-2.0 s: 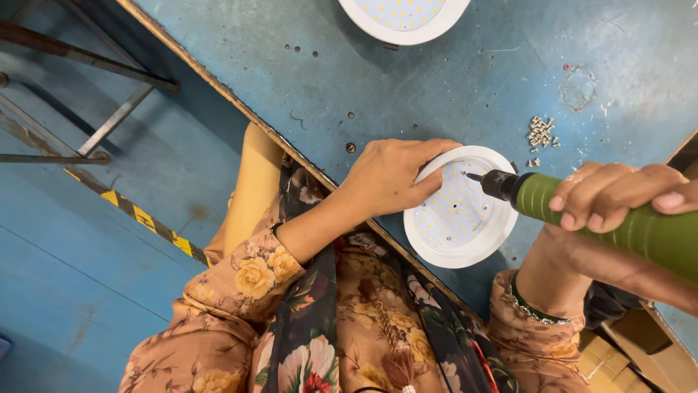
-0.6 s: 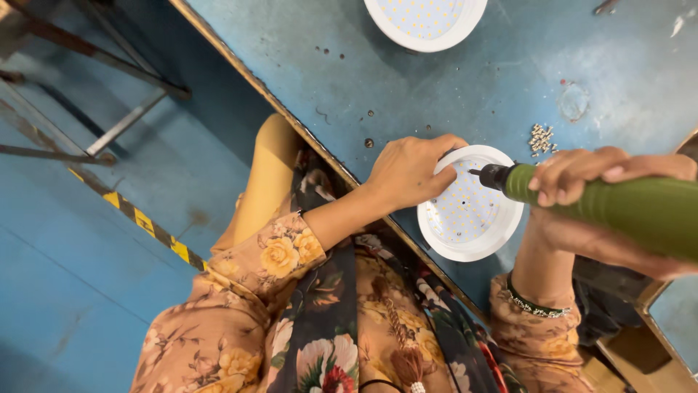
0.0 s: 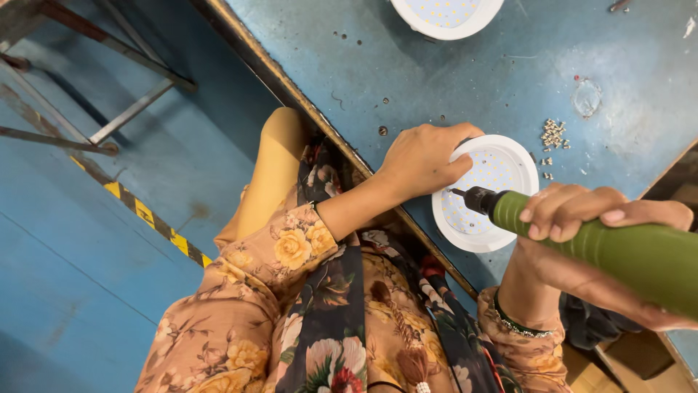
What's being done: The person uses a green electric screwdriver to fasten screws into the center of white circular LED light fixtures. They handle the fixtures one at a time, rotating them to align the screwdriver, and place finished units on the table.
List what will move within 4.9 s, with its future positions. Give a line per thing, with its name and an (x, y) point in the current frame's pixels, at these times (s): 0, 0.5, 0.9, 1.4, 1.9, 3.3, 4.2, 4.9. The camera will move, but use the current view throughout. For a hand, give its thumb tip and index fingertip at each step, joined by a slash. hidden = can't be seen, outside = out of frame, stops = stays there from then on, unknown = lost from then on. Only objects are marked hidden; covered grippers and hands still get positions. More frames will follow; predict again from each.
green electric screwdriver: (594, 240) (587, 241) (577, 236) (590, 228) (642, 294) (626, 281) (617, 272) (594, 273)
left hand: (470, 157)/(480, 137) (471, 157)/(481, 137) (485, 148)/(477, 141) (481, 141)/(474, 136) (472, 145)/(464, 134) (478, 240)/(508, 209) (480, 244)/(510, 207) (479, 242)/(503, 209)
right hand: (686, 340)/(620, 216) (673, 358)/(615, 216) (659, 336)/(601, 197) (679, 311)/(601, 204) outside/(688, 271) outside/(680, 277) outside/(670, 266) (677, 360)/(645, 277)

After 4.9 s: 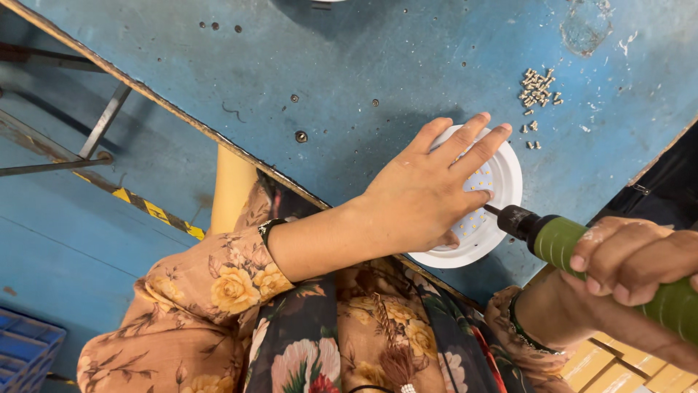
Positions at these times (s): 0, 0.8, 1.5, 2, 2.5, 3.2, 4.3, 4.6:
green electric screwdriver: (605, 264) (584, 264) (577, 268) (562, 264) (563, 271) (671, 285) hidden hidden
white round LED light fixture: (458, 196) (450, 195) (447, 195) (444, 198) (442, 206) (462, 213) outside outside
left hand: (451, 246)/(476, 202) (451, 228)/(459, 192) (455, 219)/(459, 189) (443, 227)/(459, 192) (444, 241)/(456, 200) (439, 172)/(433, 150) outside outside
right hand: outside/(674, 271) (683, 333)/(640, 277) (641, 290)/(615, 302) (604, 303)/(594, 288) (635, 286)/(600, 304) outside outside outside

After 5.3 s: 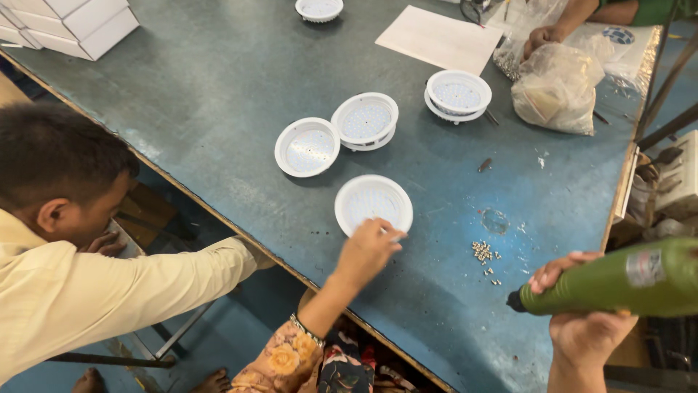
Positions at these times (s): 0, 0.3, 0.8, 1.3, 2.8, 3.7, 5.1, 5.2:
green electric screwdriver: (616, 284) (614, 274) (561, 269) (496, 245) stops
white round LED light fixture: (373, 207) (410, 284) (409, 285) (409, 285) (409, 285) (409, 285) (405, 290) (405, 291)
left hand: (398, 246)/(403, 236) (439, 337)/(452, 331) (347, 275)/(346, 260) (337, 311)/(331, 312) (254, 352)/(263, 332) (372, 356)/(383, 344) (382, 265)/(398, 249) (383, 265)/(398, 251)
right hand: (611, 319)/(573, 269) (558, 285)/(586, 254) (497, 285)/(521, 258) (453, 287)/(464, 271) (315, 316)/(305, 310) outside (427, 281)/(428, 270) (428, 283)/(428, 272)

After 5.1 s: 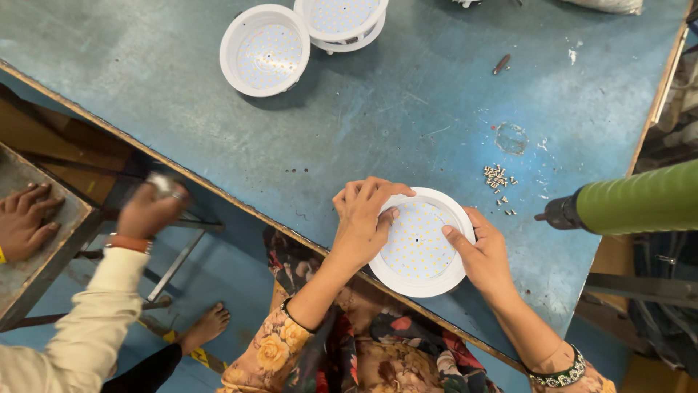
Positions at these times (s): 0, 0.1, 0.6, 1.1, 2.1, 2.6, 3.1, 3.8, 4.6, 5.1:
left hand: (391, 214)/(410, 195) (392, 214)/(410, 197) (401, 218)/(400, 202) (398, 219)/(399, 204) (401, 224)/(398, 203) (403, 223)/(398, 205) (407, 222)/(395, 206) (402, 225)/(394, 206) (392, 230)/(394, 204) (393, 225)/(394, 205)
right hand: (443, 226)/(443, 212) (444, 228)/(443, 215) (450, 234)/(451, 219) (450, 234)/(450, 222) (448, 239)/(452, 220) (449, 243)/(453, 219) (450, 247)/(452, 217) (450, 251)/(451, 217) (450, 236)/(452, 216) (450, 246)/(451, 217)

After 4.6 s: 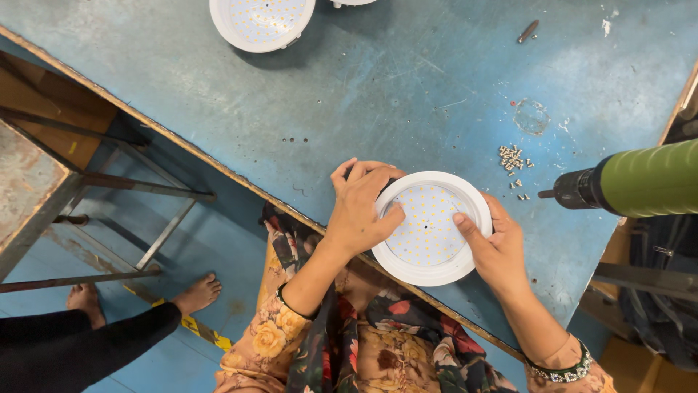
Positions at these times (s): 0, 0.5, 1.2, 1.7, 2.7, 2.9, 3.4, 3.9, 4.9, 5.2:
white round LED light fixture: (431, 228) (430, 229) (446, 218) (395, 254) (434, 232) (435, 231) (436, 233) (436, 233) (420, 283) (425, 242)
left hand: (398, 209)/(401, 180) (399, 204)/(401, 182) (393, 195)/(380, 157) (346, 246)/(387, 227) (396, 217)/(393, 183) (397, 216)/(394, 184) (398, 220)/(394, 187) (398, 218)/(393, 187) (375, 258)/(381, 248) (393, 218)/(390, 192)
right hand: (457, 216)/(460, 196) (455, 227)/(459, 197) (494, 207)/(487, 189) (401, 296)/(394, 285) (464, 229)/(476, 210) (465, 225)/(478, 207) (466, 225)/(479, 209) (466, 226)/(479, 208) (446, 279)/(458, 262) (455, 229)/(455, 210)

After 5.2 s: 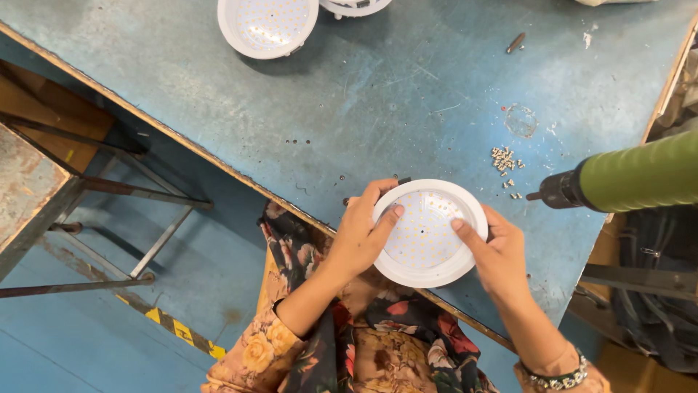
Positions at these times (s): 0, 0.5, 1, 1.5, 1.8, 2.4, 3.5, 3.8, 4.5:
white round LED light fixture: (428, 233) (433, 225) (434, 223) (435, 224) (435, 225) (435, 224) (416, 203) (418, 201) (410, 202)
left hand: (399, 207)/(395, 183) (399, 205)/(395, 178) (403, 202)/(397, 178) (401, 205)/(397, 178) (401, 207)/(397, 178) (401, 207)/(398, 179) (407, 168)/(411, 138) (413, 171)/(414, 147) (446, 245)/(450, 238)
right hand: (456, 221)/(455, 204) (460, 211)/(461, 199) (461, 211)/(463, 198) (459, 210)/(463, 198) (458, 210)/(462, 200) (456, 207)/(460, 201) (531, 189)/(536, 189) (514, 190)/(523, 200) (464, 233)/(452, 235)

